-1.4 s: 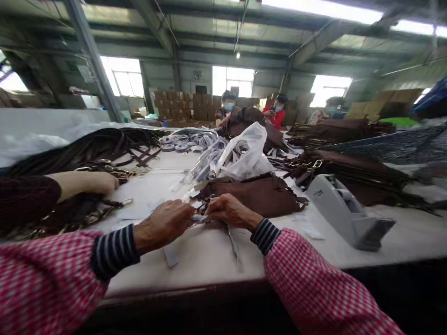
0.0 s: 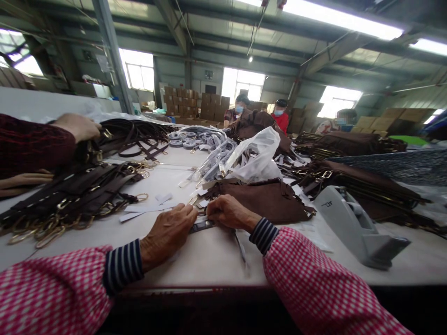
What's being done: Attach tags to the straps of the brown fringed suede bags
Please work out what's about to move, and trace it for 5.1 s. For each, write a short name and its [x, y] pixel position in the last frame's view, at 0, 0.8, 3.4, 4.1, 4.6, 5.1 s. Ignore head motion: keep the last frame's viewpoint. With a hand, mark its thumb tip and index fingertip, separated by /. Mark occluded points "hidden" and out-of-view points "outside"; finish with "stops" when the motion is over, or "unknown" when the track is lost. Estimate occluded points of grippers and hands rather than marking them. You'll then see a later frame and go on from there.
long strap in translucent sleeve: [198, 227] [202, 227] [187, 240] [183, 257] [185, 258] [187, 261]
left hand: [188, 221]/[191, 226] [206, 226]/[197, 228] [216, 220]/[207, 234] [215, 223]/[210, 238] [214, 226]/[209, 241] [213, 225]/[212, 233]
right hand: [213, 218]/[211, 221] [213, 230]/[216, 231] [402, 268]/[425, 287] [209, 222]/[216, 233] [209, 226]/[216, 234] [209, 225]/[215, 230]

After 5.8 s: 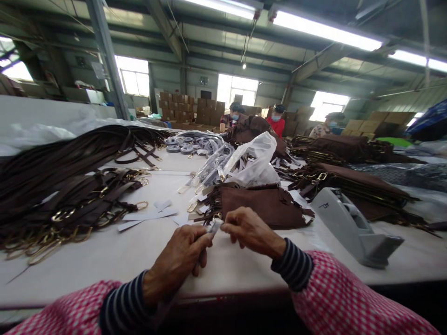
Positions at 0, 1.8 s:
long strap in translucent sleeve: [204, 238] [199, 261]
left hand: [218, 234]/[212, 252] [219, 211]/[211, 219]
right hand: [221, 226]/[224, 235] [301, 197]/[297, 198]

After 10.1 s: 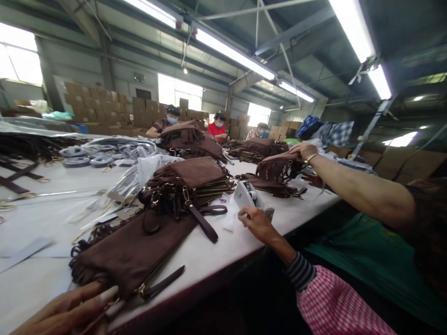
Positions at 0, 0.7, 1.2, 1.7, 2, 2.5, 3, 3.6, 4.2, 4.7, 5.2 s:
small translucent white tag sleeve: hidden [230, 219] [181, 279] outside outside [101, 278] outside outside outside outside outside
right hand: [241, 217]/[239, 219] [233, 209]/[233, 211] [189, 266]/[193, 275] outside [147, 308]/[143, 306] [121, 301]/[135, 313] [123, 315]/[132, 314] outside [136, 324]/[141, 330] [132, 320]/[140, 317] [128, 320]/[136, 323]

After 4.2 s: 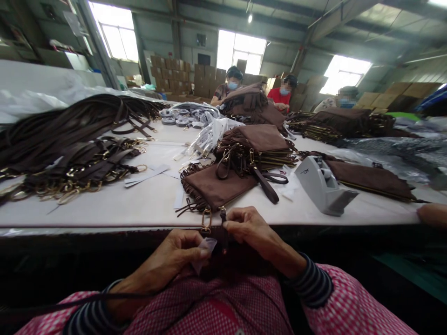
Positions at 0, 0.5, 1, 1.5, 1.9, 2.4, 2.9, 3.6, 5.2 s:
small translucent white tag sleeve: [204, 254] [206, 261] [208, 262] [212, 256] [214, 246] [215, 240] [212, 226] [208, 236] [207, 236]
left hand: [213, 252]/[207, 260] [212, 261]/[205, 270] [215, 256]/[207, 266] [220, 251]/[213, 260] [219, 232]/[217, 244] [226, 218]/[222, 224] [219, 210]/[217, 226] [219, 214]/[216, 229] [224, 220]/[219, 233]
right hand: [225, 228]/[228, 233] [224, 225]/[227, 226] [222, 224]/[225, 228] [223, 224]/[226, 228] [222, 224]/[226, 230] [230, 218]/[226, 218] [226, 219]/[216, 216] [224, 220]/[218, 222] [224, 222]/[221, 222]

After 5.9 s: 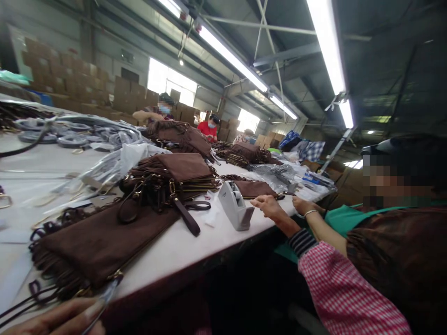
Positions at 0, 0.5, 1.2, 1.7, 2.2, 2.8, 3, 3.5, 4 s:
small translucent white tag sleeve: hidden hidden [89, 322] [88, 330] [101, 311] [78, 333] outside outside [88, 317]
right hand: [251, 201]/[253, 205] [252, 204]/[255, 206] [236, 232]/[241, 236] [102, 292]/[124, 299] [109, 296]/[124, 297] [103, 304]/[113, 306] [102, 298]/[111, 306] [116, 287]/[120, 293] [91, 302]/[83, 313]

